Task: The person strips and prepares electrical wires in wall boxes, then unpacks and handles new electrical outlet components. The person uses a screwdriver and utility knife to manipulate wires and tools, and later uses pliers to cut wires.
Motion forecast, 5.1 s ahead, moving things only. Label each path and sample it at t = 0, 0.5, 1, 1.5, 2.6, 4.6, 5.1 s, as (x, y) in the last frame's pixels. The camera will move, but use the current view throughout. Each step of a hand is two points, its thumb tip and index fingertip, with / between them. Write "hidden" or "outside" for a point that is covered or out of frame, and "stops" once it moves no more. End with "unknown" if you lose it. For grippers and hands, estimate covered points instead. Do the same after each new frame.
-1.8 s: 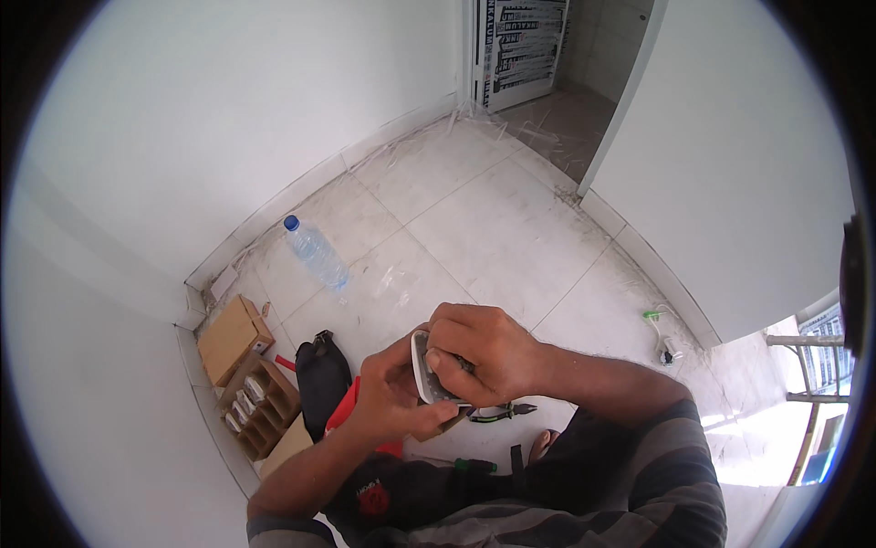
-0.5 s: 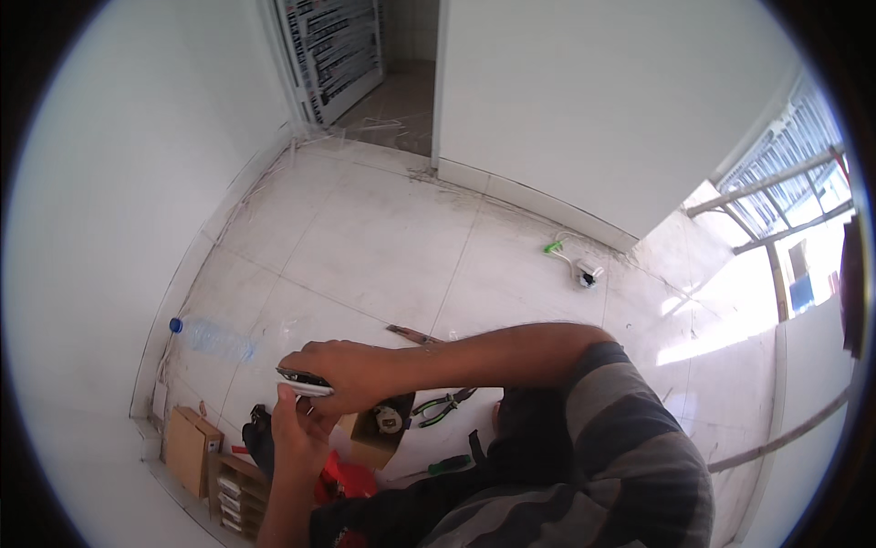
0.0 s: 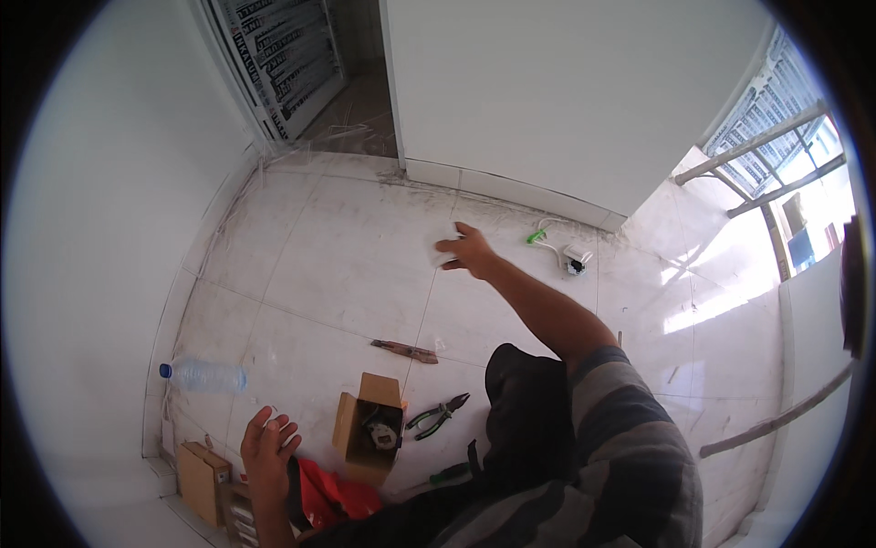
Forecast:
white electrical switch: (449, 249) (538, 261) (534, 257) (534, 249) stops
left hand: (267, 422)/(269, 411) (304, 419)/(300, 411) (325, 420)/(317, 410) (327, 424)/(316, 410) (321, 426)/(305, 413) (308, 442)/(300, 430) (315, 444)/(306, 433)
right hand: (434, 247)/(442, 232) (524, 261)/(532, 257) (522, 260)/(533, 261) (552, 258)/(548, 264) (570, 258)/(567, 263) unknown

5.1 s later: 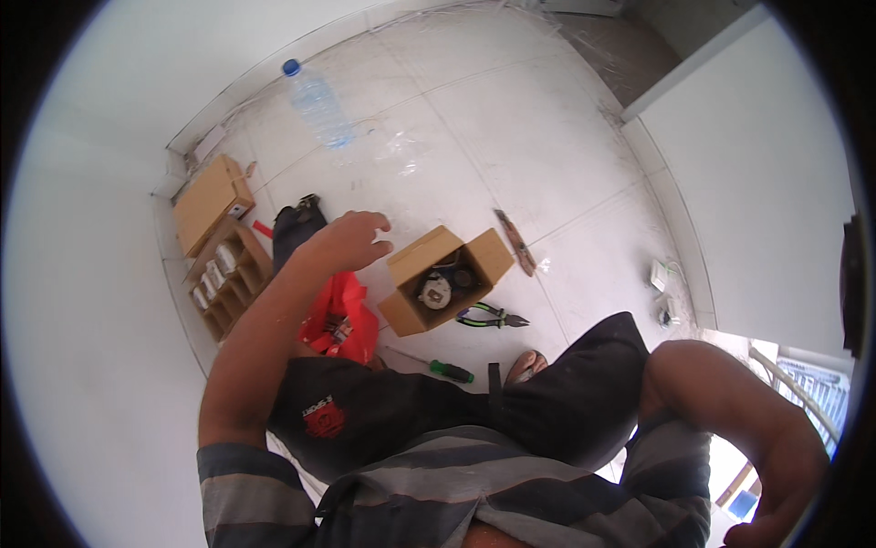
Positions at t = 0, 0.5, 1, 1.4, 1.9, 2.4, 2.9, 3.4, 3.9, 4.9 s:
small open cardboard box: (445, 281) (445, 281) (445, 281) (441, 279) (430, 195) (435, 186) stops
green and black pliers: (493, 318) (493, 318) (493, 318) (493, 318) (493, 318) (493, 318) (504, 292) (588, 216) stops
green-handled screwdriver: (441, 369) (441, 369) (441, 369) (441, 369) (441, 369) (441, 369) (441, 369) (441, 369) (441, 369) (506, 281)
left hand: (387, 249)/(382, 232) (385, 250)/(382, 231) (402, 263)/(397, 240) (411, 276)/(407, 257) (392, 201)/(385, 185) (367, 225)/(366, 197) (348, 242)/(347, 223) (368, 256)/(364, 253) (435, 360)/(458, 335) (517, 288)/(527, 260)

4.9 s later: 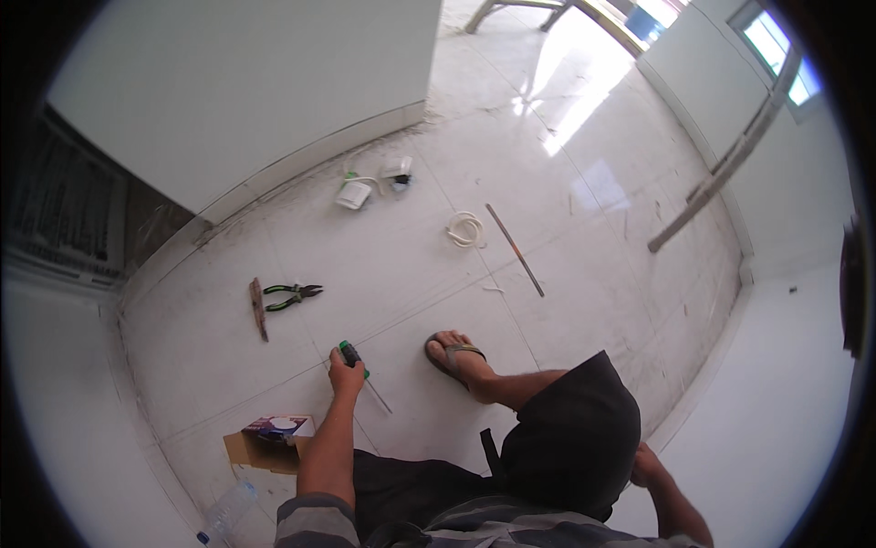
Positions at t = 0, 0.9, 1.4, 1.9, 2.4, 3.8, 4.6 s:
green-handled screwdriver: (359, 367) (339, 198) stops
left hand: (366, 356)/(341, 341) (315, 438)/(302, 427) (346, 495)/(334, 489) (381, 469)/(369, 461) (268, 482)/(280, 483) unknown
right hand: (612, 461)/(605, 461) (609, 447)/(602, 429) (633, 428)/(616, 410) (724, 428)/(708, 417) (722, 338)/(709, 331) unknown

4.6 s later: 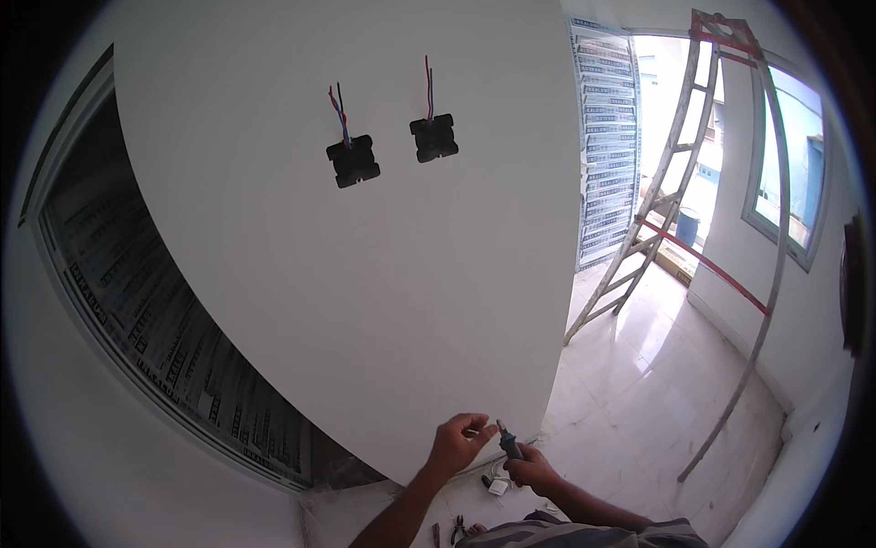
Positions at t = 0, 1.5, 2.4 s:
blue-handled wire cutters: (511, 445) (481, 106) (456, 96)
left hand: (493, 427)/(486, 419) (428, 79)/(421, 85) (424, 80)/(421, 84)
right hand: (505, 468)/(504, 453) (494, 119)/(486, 100) (481, 98)/(467, 88)

